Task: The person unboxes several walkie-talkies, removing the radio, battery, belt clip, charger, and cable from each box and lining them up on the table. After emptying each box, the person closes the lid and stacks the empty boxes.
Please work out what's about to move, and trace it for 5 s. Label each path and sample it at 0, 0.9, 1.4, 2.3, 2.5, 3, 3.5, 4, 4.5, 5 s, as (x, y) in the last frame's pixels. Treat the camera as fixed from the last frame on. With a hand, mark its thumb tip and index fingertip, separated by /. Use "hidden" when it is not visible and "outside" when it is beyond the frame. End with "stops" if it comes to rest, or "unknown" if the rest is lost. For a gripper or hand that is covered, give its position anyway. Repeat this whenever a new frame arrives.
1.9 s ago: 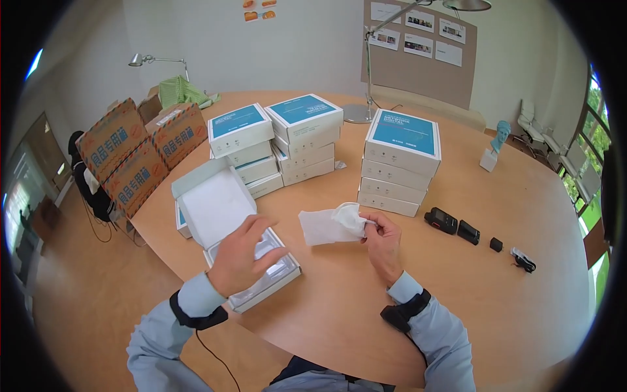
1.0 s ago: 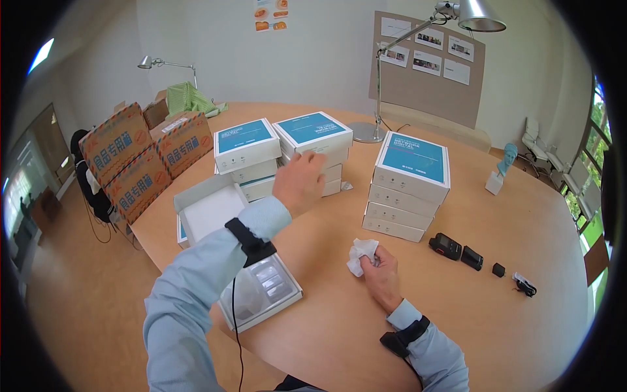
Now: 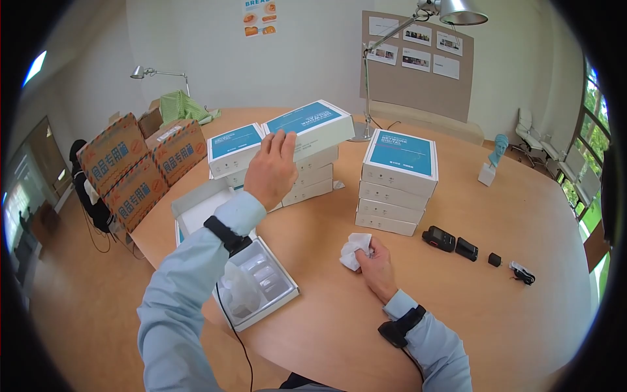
white plastic wrapper bag: (355, 250) hidden hidden hidden hidden hidden hidden (471, 283) (459, 360) (438, 343)
white and teal walkie-talkie box: (308, 127) (423, 274) (426, 294) (433, 297) (429, 300) (420, 314) (411, 313) (408, 290) (425, 307) (430, 308)
left hand: (290, 165)/(291, 135) (375, 322)/(396, 306) (389, 285)/(386, 255) (386, 307)/(405, 288) (391, 287)/(395, 263) (404, 291)/(404, 283) (385, 279)/(383, 268) (391, 263)/(401, 242) (458, 283)/(470, 260) (462, 286)/(469, 259)
right hand: (357, 249)/(353, 242) (460, 283)/(444, 281) (466, 291)/(454, 292) (469, 287)/(457, 288) (464, 295)/(452, 298) (460, 304)/(449, 305) (455, 298)/(446, 304) (483, 282)/(473, 275) (467, 363)/(470, 353) (392, 329)/(390, 316)

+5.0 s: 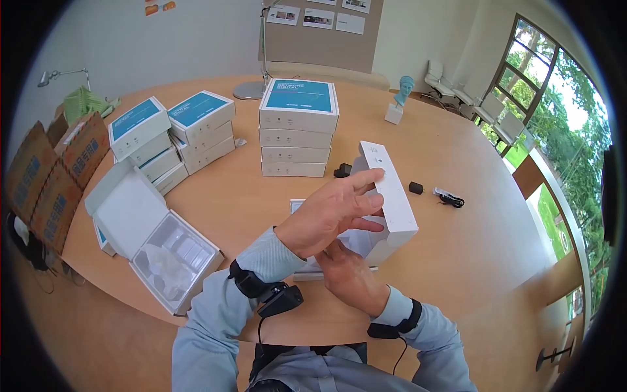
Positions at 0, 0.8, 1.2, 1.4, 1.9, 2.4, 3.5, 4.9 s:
white plastic wrapper bag: (380, 267) (337, 249) (335, 254) (335, 254) (339, 253) (344, 252) (344, 248) (321, 265)
white and teal walkie-talkie box: (358, 230) (356, 232) (353, 232) (349, 232) (343, 232) (342, 229) (338, 225) (318, 240)
left hand: (383, 196)/(386, 176) (378, 200)/(378, 178) (353, 206)/(359, 189) (328, 217)/(338, 199) (325, 257)/(327, 248) (336, 256)/(333, 252) (336, 241)/(328, 241) (303, 203)/(301, 195)
right hand: (328, 268)/(321, 255) (331, 292)/(323, 275) (344, 297)/(333, 284) (362, 309)/(355, 304) (374, 259)/(384, 222) (377, 256)/(383, 223) (356, 256)/(376, 227) (353, 267)/(360, 227)

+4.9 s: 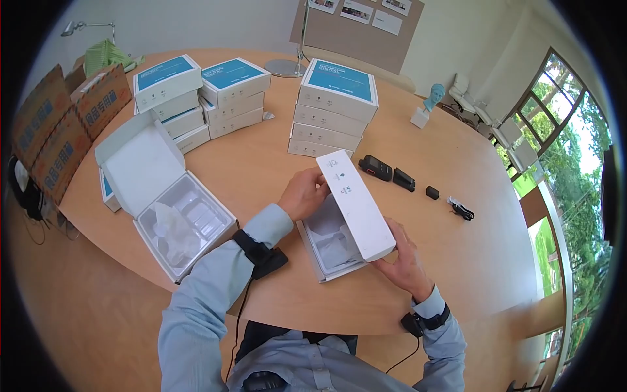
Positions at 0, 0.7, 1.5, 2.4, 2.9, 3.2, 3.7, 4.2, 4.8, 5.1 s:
white and teal walkie-talkie box: (345, 223) (337, 231) (353, 216) (365, 215) (362, 218) (362, 217) (365, 215) (361, 223) (356, 206) (291, 58)
left hand: (329, 185)/(328, 178) (301, 180)/(303, 190) (320, 208)/(319, 158) (328, 213)/(324, 162) (325, 208)/(321, 160) (309, 172)/(318, 162) (325, 160)/(324, 166) (315, 198)/(324, 175) (292, 207)/(305, 186) (159, 139)/(157, 111)
right hand: (371, 257)/(385, 218) (367, 268)/(374, 232) (396, 245)/(381, 218) (423, 217)/(403, 207) (409, 233)/(404, 207) (408, 232)/(404, 206) (425, 222)/(405, 203) (410, 235)/(406, 208) (392, 249)/(405, 209) (346, 129)/(376, 68)

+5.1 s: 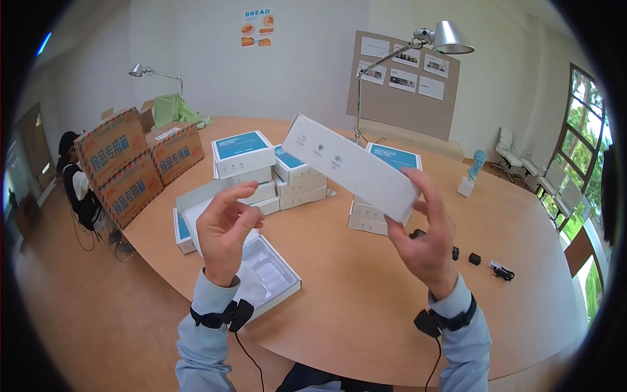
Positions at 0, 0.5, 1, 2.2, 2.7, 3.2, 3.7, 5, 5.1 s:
white and teal walkie-talkie box: (353, 169) (315, 141) (304, 142) (303, 149) (295, 149) (298, 148) (299, 142) stops
open white box with plastic tray: (250, 257) (250, 257) (250, 257) (250, 257) (250, 257) (250, 257) (250, 257) (262, 275) (269, 260)
left hand: (258, 213)/(257, 193) (213, 190)/(213, 182) (216, 188)/(218, 180) (231, 161)/(227, 158) (224, 161)/(221, 157) (227, 162)/(217, 157) (201, 167)/(193, 156) (227, 294)/(212, 271) (234, 279)/(220, 255)
right hand: (390, 216)/(408, 173) (314, 161)/(310, 146) (305, 171)/(315, 147) (336, 138)/(333, 145) (327, 142)/(324, 149) (329, 138)/(325, 148) (319, 137)/(333, 134) (324, 298)/(319, 291) (331, 289)/(328, 284)

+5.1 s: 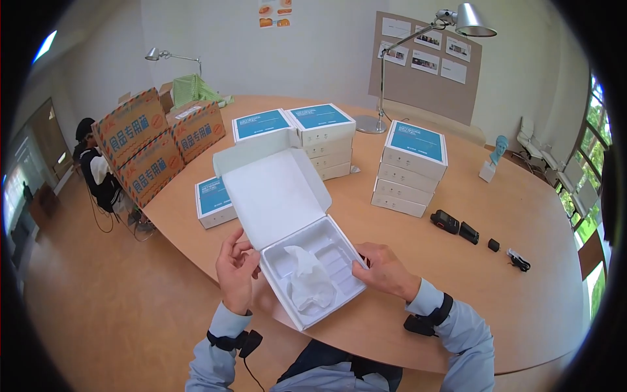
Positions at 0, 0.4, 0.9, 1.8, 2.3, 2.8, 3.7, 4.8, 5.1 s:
open white box with plastic tray: (293, 233) (317, 188) (323, 192) stops
white and teal walkie-talkie box: (215, 200) (215, 200) (215, 200) (224, 197) (212, 230) (196, 212) (224, 201) stops
white and teal walkie-talkie box: (416, 148) (416, 148) (416, 148) (416, 148) (416, 148) (416, 148) (416, 148) (420, 152) (425, 165)
left hand: (257, 252)/(243, 228) (285, 194)/(281, 181) (294, 196)/(291, 184) (221, 225)/(216, 208) (191, 249)/(182, 250) (169, 235)/(172, 233) (202, 209)/(191, 209) (400, 172)/(391, 154) (401, 212)/(396, 192)
right hand: (354, 265)/(351, 259) (358, 224)/(360, 224) (358, 218)/(362, 218) (427, 254)/(426, 247) (429, 258)/(427, 253) (428, 261)/(425, 255) (463, 240)/(460, 238) (446, 162)/(445, 167) (461, 178)/(456, 178)

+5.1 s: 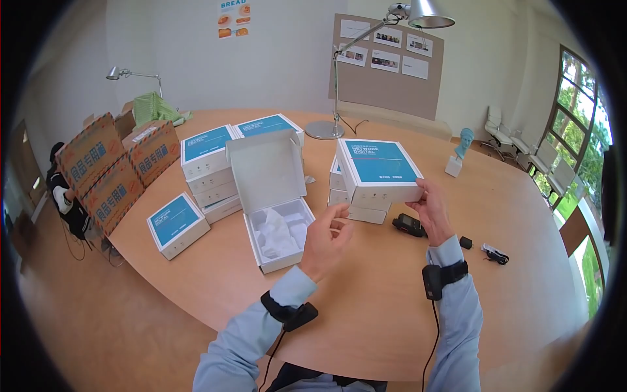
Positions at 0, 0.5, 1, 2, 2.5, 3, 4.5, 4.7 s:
white and teal walkie-talkie box: (380, 170) (391, 266) (388, 275) (399, 284) (403, 256) stops
walkie-talkie in a translucent bag: hidden hidden hidden (408, 295) (408, 292) (406, 291) (417, 238) (421, 245)
left hand: (351, 226)/(346, 205) (344, 249)/(345, 239) (352, 263)/(346, 245) (375, 270)/(385, 256) (382, 189)/(383, 197) (380, 196)/(373, 195) (417, 263)/(416, 254) (416, 270)/(417, 258)
right hand: (420, 180)/(415, 180) (436, 273)/(429, 265) (421, 290)/(419, 283) (447, 292)/(439, 292) (409, 289)/(414, 267) (410, 294)/(413, 269) (433, 238)/(441, 221) (433, 239)/(437, 215)

